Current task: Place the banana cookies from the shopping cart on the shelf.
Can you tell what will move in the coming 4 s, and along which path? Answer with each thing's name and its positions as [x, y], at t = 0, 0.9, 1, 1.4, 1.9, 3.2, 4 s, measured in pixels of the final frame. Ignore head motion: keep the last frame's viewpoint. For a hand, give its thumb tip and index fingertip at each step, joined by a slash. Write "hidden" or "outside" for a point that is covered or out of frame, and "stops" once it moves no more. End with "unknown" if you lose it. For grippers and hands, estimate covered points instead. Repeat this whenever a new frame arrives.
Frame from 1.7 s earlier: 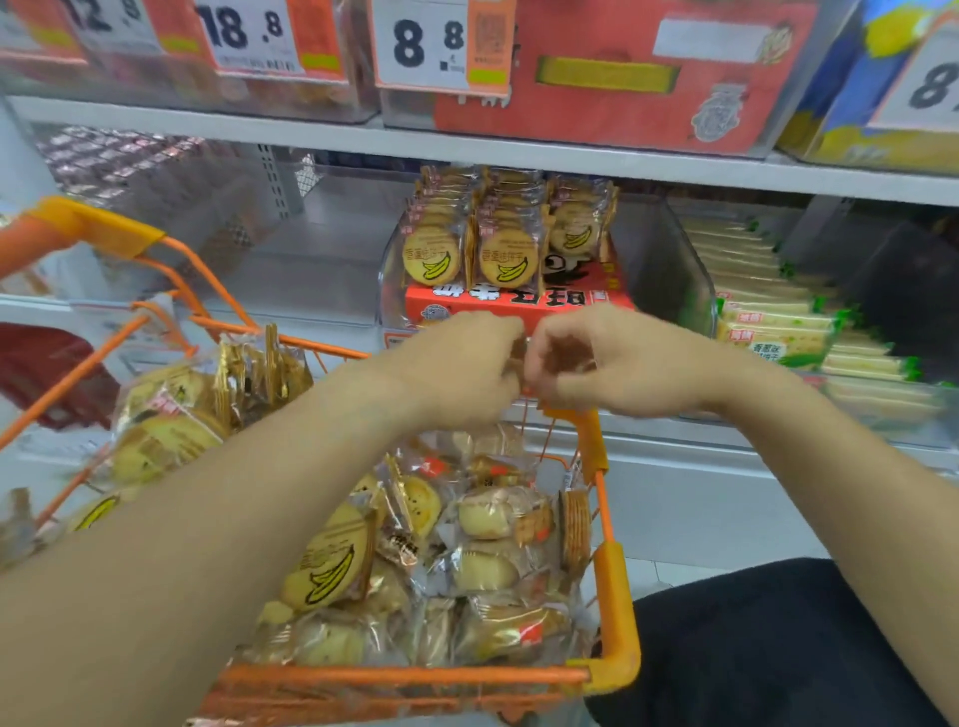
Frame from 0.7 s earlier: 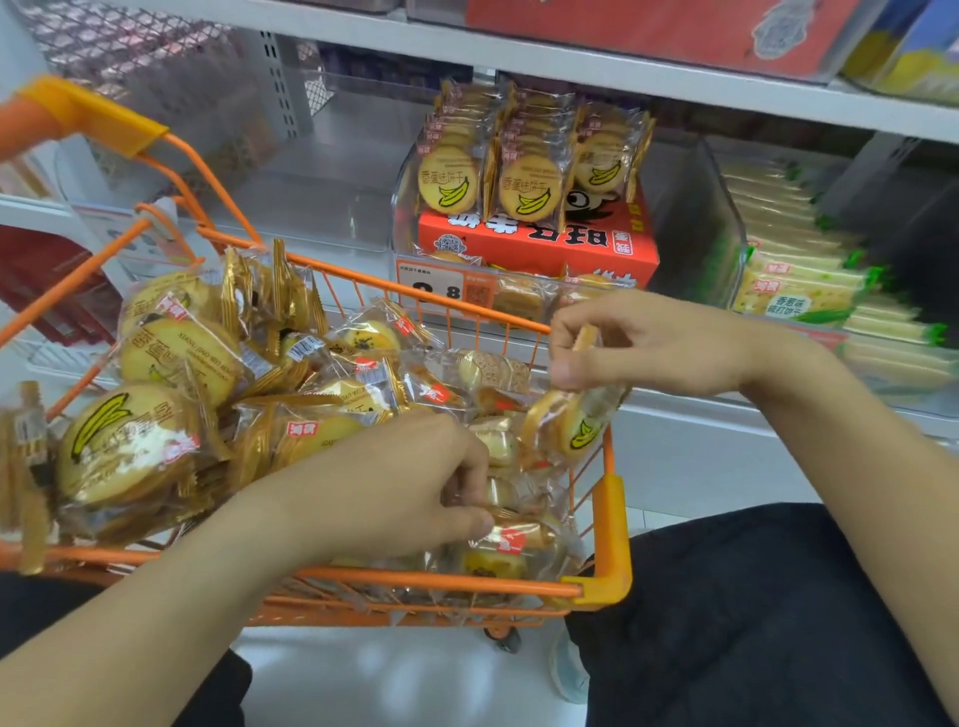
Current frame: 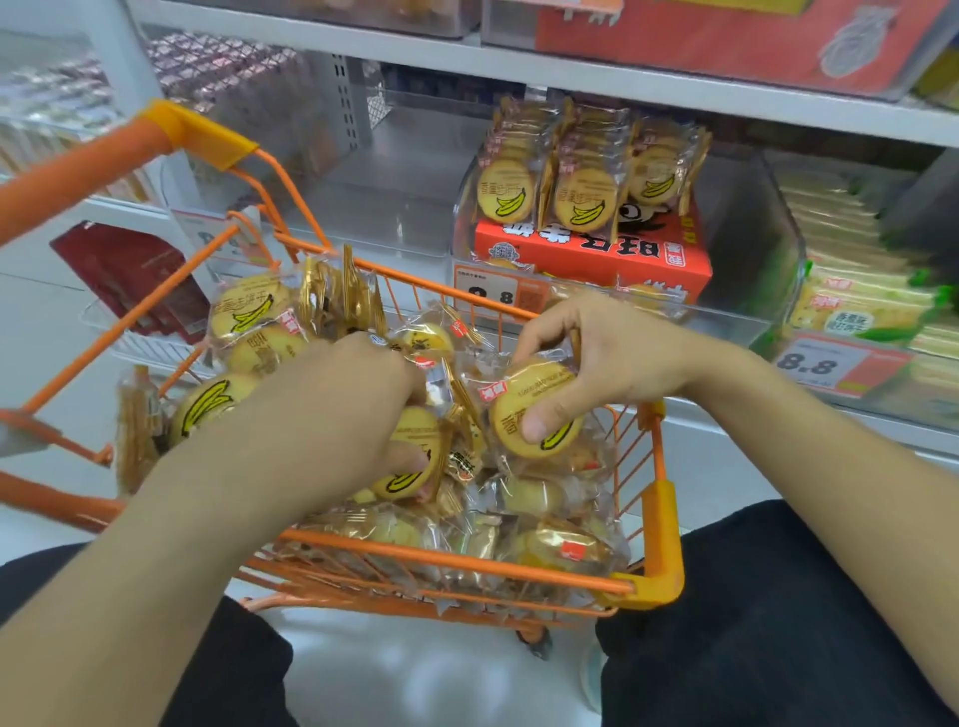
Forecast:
banana cookie packet: [535, 408] [531, 264] [529, 267] [500, 283] [513, 298] [656, 190] [656, 179]
banana cookie packet: [406, 453] [442, 296] [430, 291] [437, 324] hidden hidden hidden
left hand: [437, 453]/[429, 388] [449, 304]/[446, 289] [441, 289]/[442, 292] [422, 257]/[479, 268] [527, 290]/[521, 270] [591, 352]/[574, 295] [303, 274]/[316, 283]
right hand: [518, 428]/[512, 393] [549, 306]/[526, 271] [554, 302]/[528, 254] [534, 312]/[529, 268] [522, 336]/[525, 272] [671, 191]/[687, 173] [368, 321]/[357, 292]

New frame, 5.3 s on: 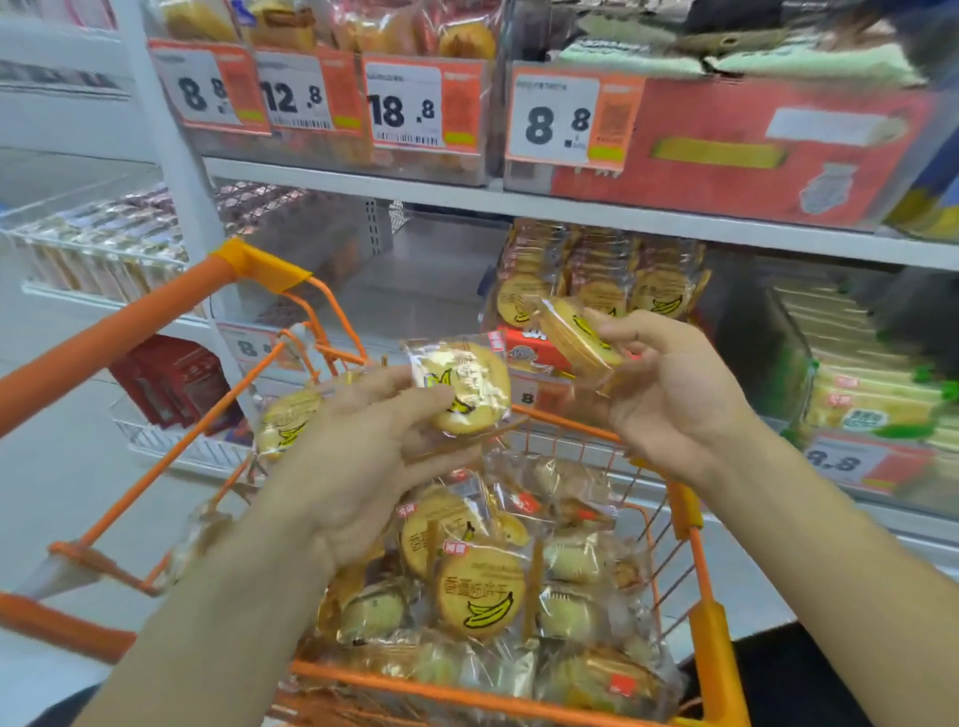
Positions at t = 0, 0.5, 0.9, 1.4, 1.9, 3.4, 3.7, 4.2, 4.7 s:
banana cookie packet: [462, 385] [476, 421] [471, 416] [469, 413] hidden hidden hidden hidden hidden
banana cookie packet: [580, 339] [524, 379] [526, 407] [506, 408] [571, 377] [670, 313] stops
banana cookie packet: [481, 589] [481, 589] [481, 589] [481, 589] [481, 589] [481, 589] [481, 589] [542, 534] [550, 400]
banana cookie packet: [437, 531] [437, 531] [437, 531] [437, 531] [437, 531] [437, 531] [437, 531] [463, 554] [521, 464]
left hand: [457, 397]/[461, 386] [473, 399]/[482, 396] [470, 374]/[506, 383] [528, 410]/[491, 389] [570, 394]/[537, 353] [536, 434]/[534, 417] [491, 478]/[467, 447] [493, 508]/[460, 504] [498, 366]/[537, 412]
right hand: [589, 335]/[554, 316] [539, 393]/[541, 352] [546, 397]/[550, 342] [526, 386]/[517, 365] [575, 426]/[563, 345] [563, 415]/[549, 413] [495, 526]/[510, 481] [561, 545]/[542, 500] [555, 389]/[545, 376]

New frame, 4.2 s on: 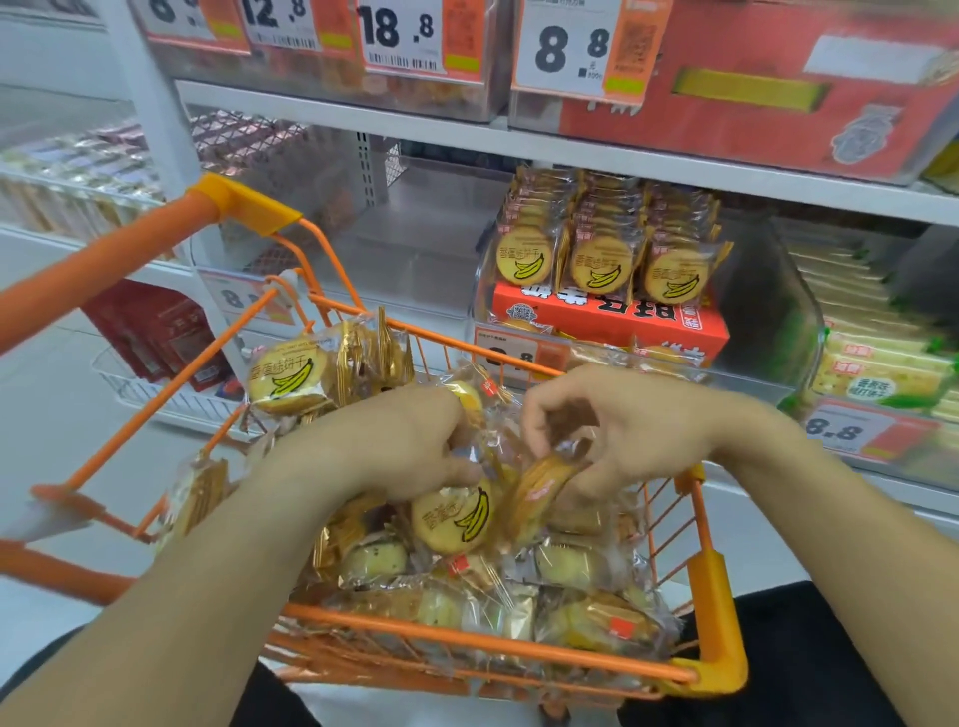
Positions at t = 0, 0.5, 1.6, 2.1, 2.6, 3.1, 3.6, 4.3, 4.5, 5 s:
banana cookie packet: [536, 495] [554, 355] [583, 369] [674, 354] [701, 308] [560, 282] [525, 293] stops
banana cookie packet: [454, 513] [520, 422] hidden hidden hidden hidden hidden hidden hidden hidden
left hand: [487, 468]/[453, 463] [497, 319]/[536, 371] [602, 378]/[586, 345] [688, 354]/[657, 329] [623, 323]/[614, 300] [498, 271]/[510, 233] [501, 284]/[505, 241] [485, 277]/[501, 275] [424, 281]/[428, 285] [351, 414]/[305, 327]
right hand: [556, 506]/[538, 460] [557, 345]/[546, 333] [573, 412]/[563, 332] [668, 376]/[666, 315] [698, 320]/[721, 275] [567, 285]/[590, 249] [540, 286]/[564, 267] [564, 281]/[577, 233] [507, 304]/[495, 293] [371, 421]/[319, 326]

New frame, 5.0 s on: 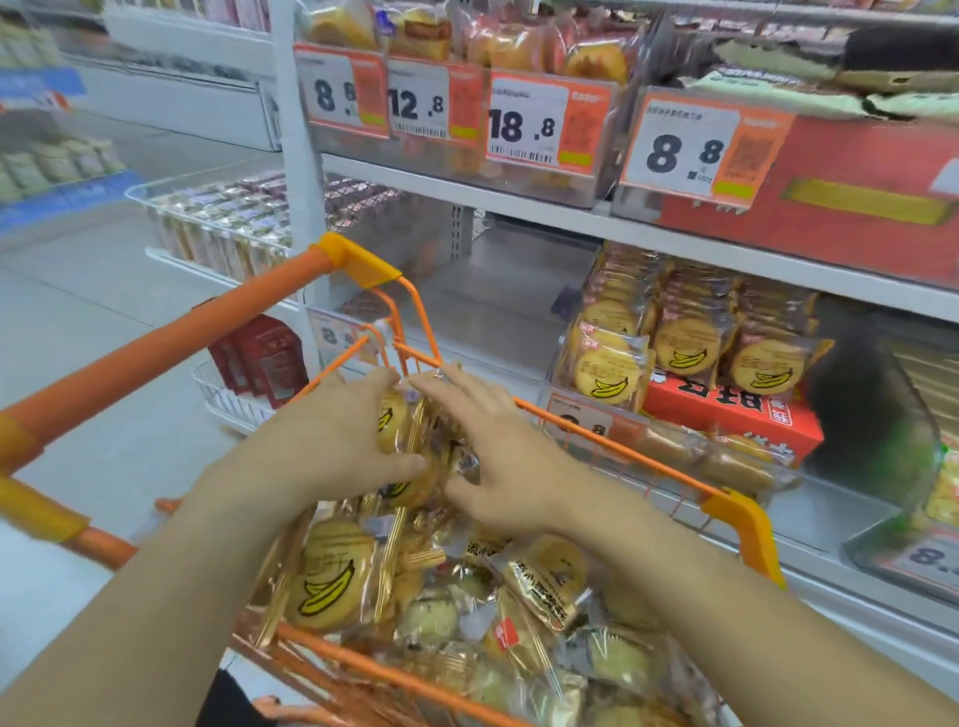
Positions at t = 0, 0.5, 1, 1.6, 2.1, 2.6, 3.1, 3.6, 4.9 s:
banana cookie packet: [396, 427] [434, 431] [527, 409] [572, 445] [595, 471] hidden hidden hidden hidden
banana cookie packet: hidden hidden [575, 426] [681, 421] [646, 447] [651, 463] [693, 380] [691, 392] [700, 392]
left hand: [431, 467]/[398, 376] [446, 491]/[458, 374] [580, 480]/[560, 341] [648, 492]/[563, 416] [676, 516]/[612, 431] [641, 451]/[607, 394] [615, 532]/[628, 500] [617, 544]/[625, 504] [343, 548]/[323, 520]
right hand: [446, 476]/[412, 378] [451, 458]/[458, 398] [560, 410]/[531, 380] [677, 386]/[643, 386] [675, 483]/[652, 408] [650, 470]/[623, 412] [689, 379]/[693, 336] [684, 400]/[698, 339] [322, 585]/[357, 525]

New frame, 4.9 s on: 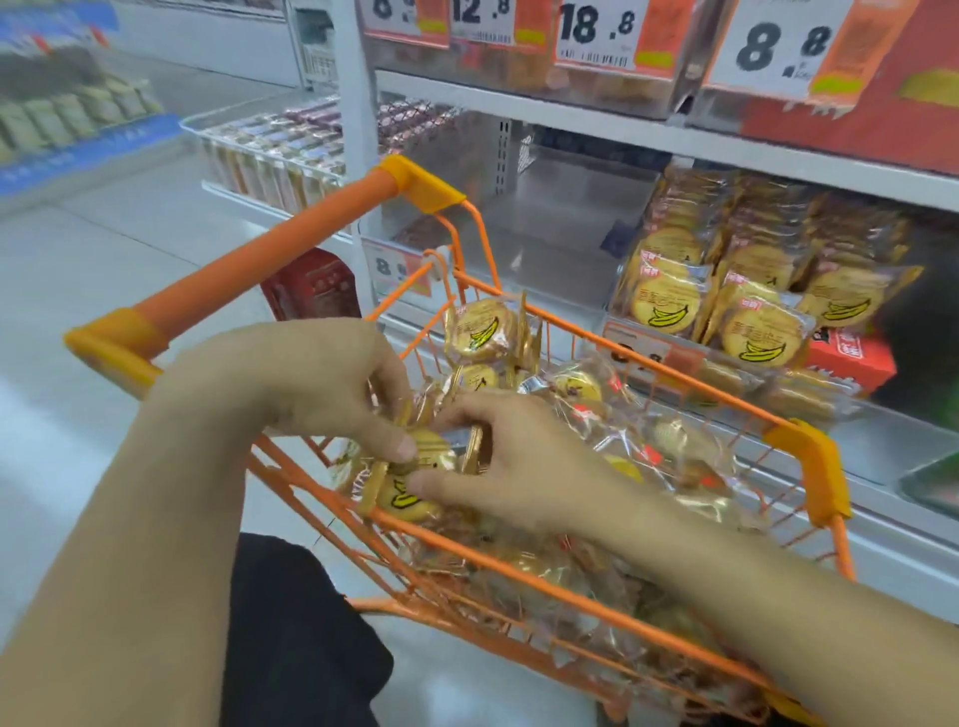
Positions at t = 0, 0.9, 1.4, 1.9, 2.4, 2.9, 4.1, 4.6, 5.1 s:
banana cookie packet: [367, 457] [580, 392] [677, 398] [674, 356] hidden hidden hidden hidden hidden
banana cookie packet: [415, 480] [710, 344] [735, 363] [724, 355] [824, 346] [870, 331] hidden [847, 344] [847, 344]
left hand: [420, 447]/[399, 423] [628, 312]/[557, 351] [680, 362]/[675, 389] [749, 376]/[756, 360] [856, 363]/[799, 314] [809, 362]/[793, 280] [751, 315]/[795, 324] [563, 438]/[556, 376] [510, 491]/[530, 432]
right hand: [404, 476]/[429, 431] [727, 326]/[698, 327] [775, 336]/[774, 328] [752, 333]/[729, 331] [819, 393]/[815, 326] [861, 349]/[917, 316] [856, 284]/[853, 289] [628, 442]/[628, 418] [551, 479]/[560, 453]

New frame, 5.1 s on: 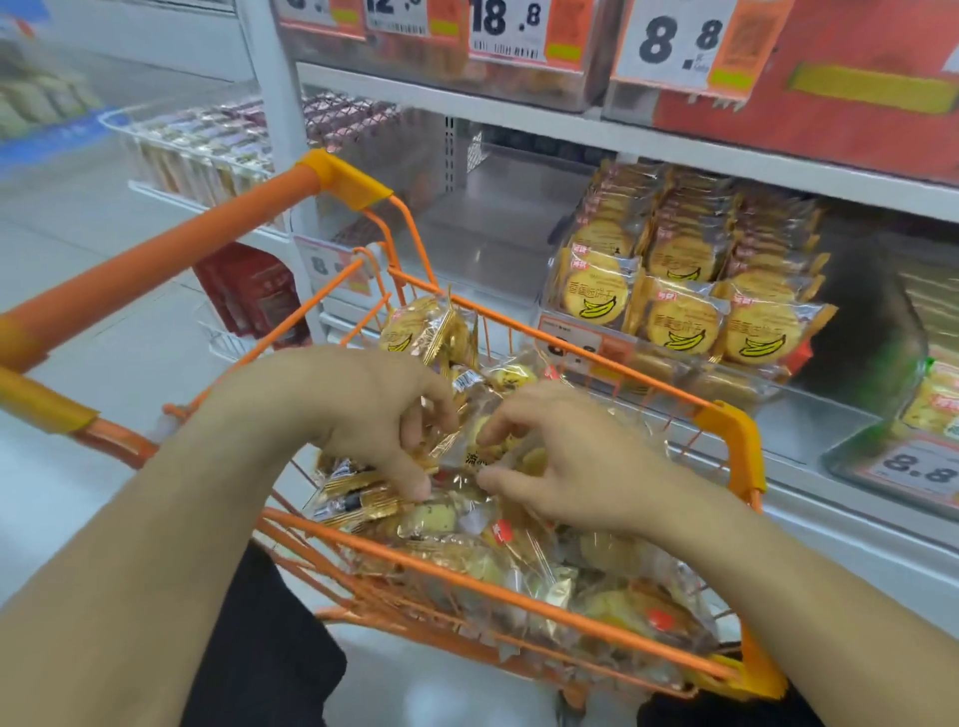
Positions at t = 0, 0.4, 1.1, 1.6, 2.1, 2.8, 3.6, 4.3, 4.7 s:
banana cookie packet: hidden [387, 409] [463, 336] [518, 389] [548, 398] hidden hidden hidden hidden
banana cookie packet: hidden hidden [554, 320] [574, 372] [606, 377] [712, 392] [885, 355] hidden hidden
left hand: [431, 489]/[456, 428] [411, 360]/[432, 360] [477, 323]/[461, 294] [532, 310]/[575, 382] [566, 351]/[570, 350] [699, 369]/[670, 341] [800, 323]/[823, 252] [771, 391]/[793, 331] [775, 393]/[781, 340]
right hand: [472, 475]/[483, 448] [357, 526]/[390, 468] [578, 303]/[552, 331] [608, 381]/[594, 360] [635, 392]/[631, 382] [734, 423]/[733, 345] [882, 407]/[928, 326] [858, 301]/[836, 283] [853, 321]/[832, 302]

